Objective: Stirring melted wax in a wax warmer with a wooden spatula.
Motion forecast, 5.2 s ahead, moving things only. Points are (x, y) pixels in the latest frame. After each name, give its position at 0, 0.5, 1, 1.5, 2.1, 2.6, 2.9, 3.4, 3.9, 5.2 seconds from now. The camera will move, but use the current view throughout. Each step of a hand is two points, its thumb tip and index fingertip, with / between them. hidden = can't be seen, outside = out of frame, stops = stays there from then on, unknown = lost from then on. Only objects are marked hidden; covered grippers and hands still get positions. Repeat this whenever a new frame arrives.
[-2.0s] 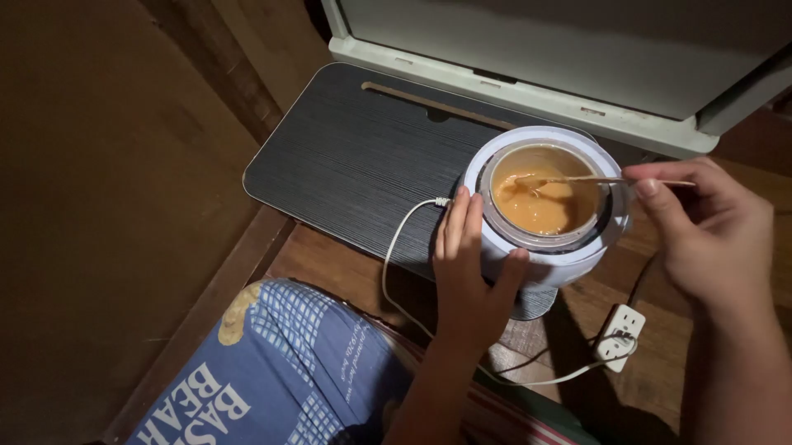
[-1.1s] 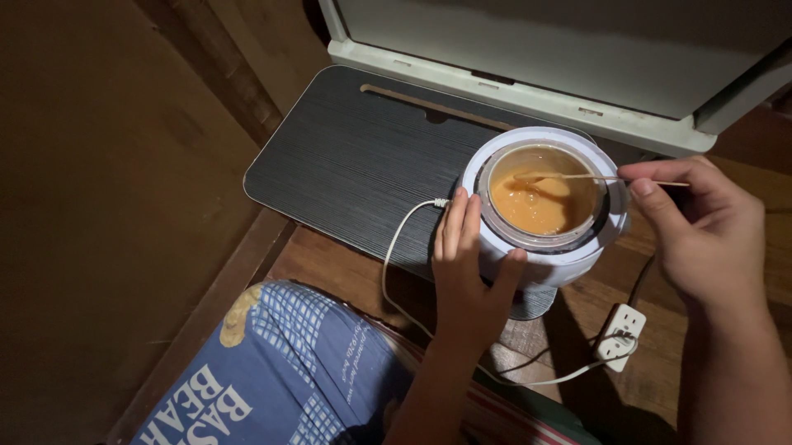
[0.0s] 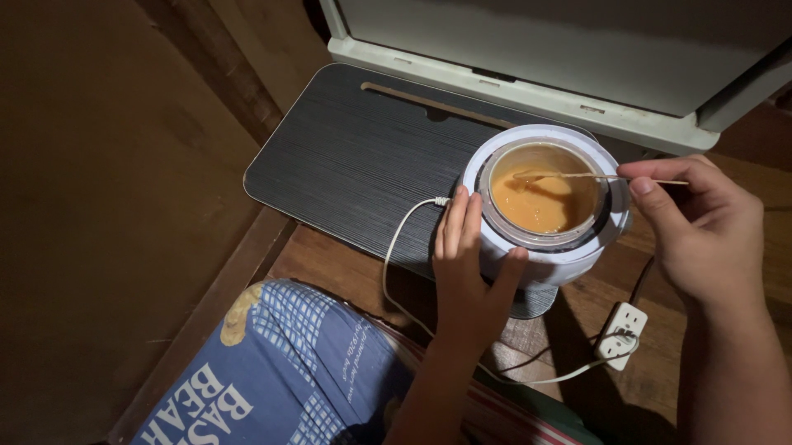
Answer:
wooden spatula: (600, 177) (579, 196) (574, 196) (557, 208) (584, 174) (569, 147) (559, 145) (559, 149) (559, 152) (533, 140)
right hand: (634, 181)/(632, 171) (598, 204)/(593, 196) (592, 211)/(591, 196) (575, 223)/(570, 209) (627, 175)/(637, 163) (609, 125)/(623, 116) (587, 127)/(597, 106) (582, 124)/(600, 109) (580, 128)/(596, 111) (546, 115)/(569, 102)

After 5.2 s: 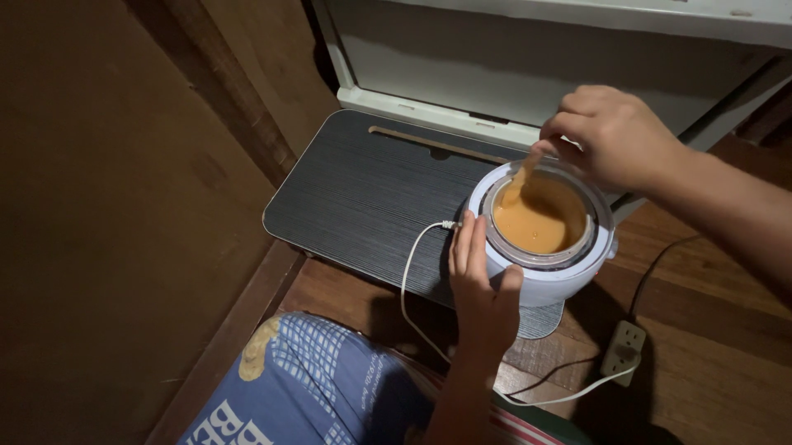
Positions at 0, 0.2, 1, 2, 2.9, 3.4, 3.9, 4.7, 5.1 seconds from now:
wooden spatula: (527, 169) (532, 169) (548, 171) (557, 167) (546, 177) (535, 169) (546, 173) (562, 173) (561, 174)
right hand: (537, 149)/(554, 137) (546, 147)/(564, 137) (571, 159)/(579, 131) (560, 164)/(567, 157) (569, 130)/(567, 136) (542, 119)/(549, 139) (539, 143)/(558, 141) (558, 148)/(580, 144) (556, 147)/(577, 145)

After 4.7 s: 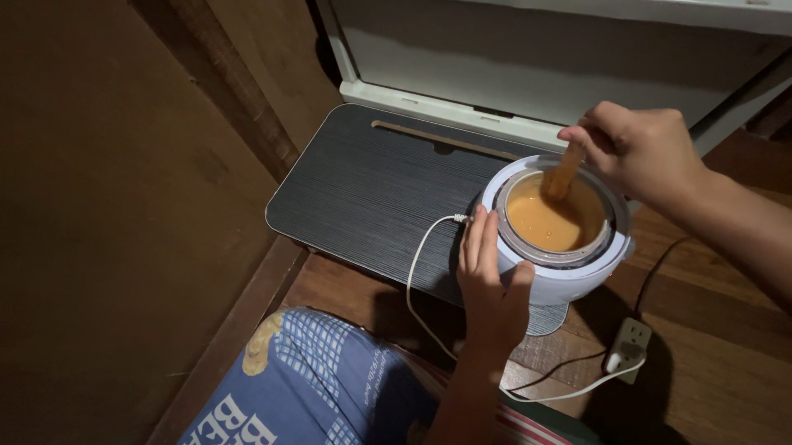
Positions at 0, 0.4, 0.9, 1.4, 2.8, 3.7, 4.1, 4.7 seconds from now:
wooden spatula: (568, 166) (568, 166) (567, 166) (572, 167) (566, 162) (548, 157) (536, 157) (528, 157)
right hand: (564, 139)/(586, 135) (563, 138)/(583, 136) (560, 137)/(583, 136) (569, 137)/(590, 137) (556, 137)/(574, 135) (535, 125)/(549, 124) (525, 123)/(538, 129) (527, 126)/(537, 135)

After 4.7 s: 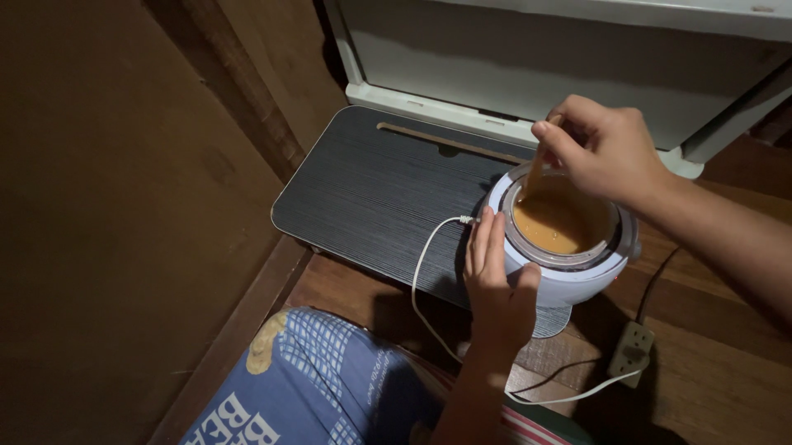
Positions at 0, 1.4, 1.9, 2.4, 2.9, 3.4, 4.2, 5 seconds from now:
wooden spatula: (538, 161) (536, 162) (539, 159) (542, 155) (544, 155) (578, 151) (594, 177) (588, 175)
right hand: (538, 130)/(547, 139) (544, 133)/(549, 143) (547, 128)/(551, 137) (553, 124)/(556, 133) (559, 119)/(561, 128) (623, 105)/(620, 121) (668, 161)/(651, 155) (634, 165)/(639, 151)

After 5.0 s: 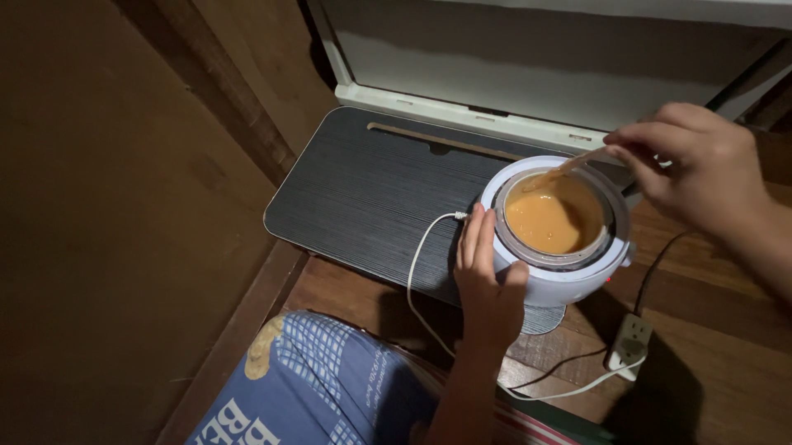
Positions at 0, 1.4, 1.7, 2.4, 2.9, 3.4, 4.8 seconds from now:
wooden spatula: (573, 164) (554, 160) (574, 158) (618, 170) (598, 178) (602, 153) (590, 214)
left hand: (517, 265)/(488, 213) (517, 263)/(489, 212) (516, 263)/(488, 213) (515, 263)/(486, 210) (517, 261)/(482, 214) (529, 281)/(494, 230) (563, 280)/(481, 219)
right hand: (618, 153)/(623, 139) (582, 147)/(590, 131) (612, 147)/(617, 133) (692, 167)/(696, 155) (644, 169)/(652, 163) (631, 125)/(640, 115) (623, 187)/(614, 188)

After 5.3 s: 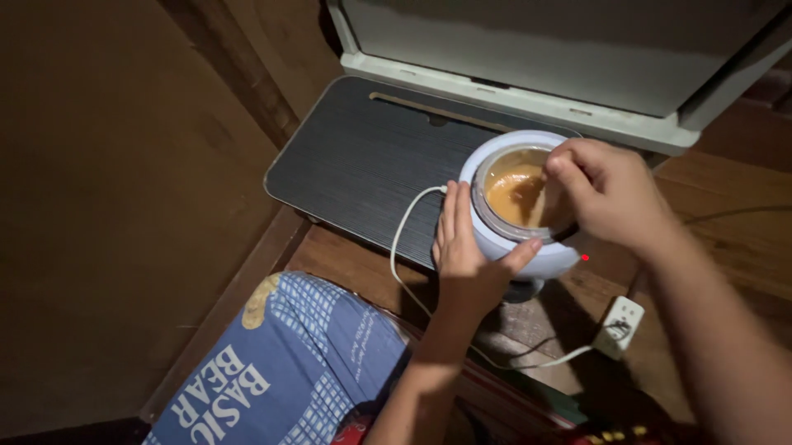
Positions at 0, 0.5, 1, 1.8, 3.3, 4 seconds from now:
wooden spatula: (542, 201) (549, 156) (566, 167) stops
left hand: (537, 248)/(459, 182) (533, 247)/(458, 182) (509, 239)/(448, 178) stops
right hand: (554, 161)/(552, 165) (571, 135)/(566, 136) (600, 237)/(598, 222) (584, 254)/(589, 225) stops

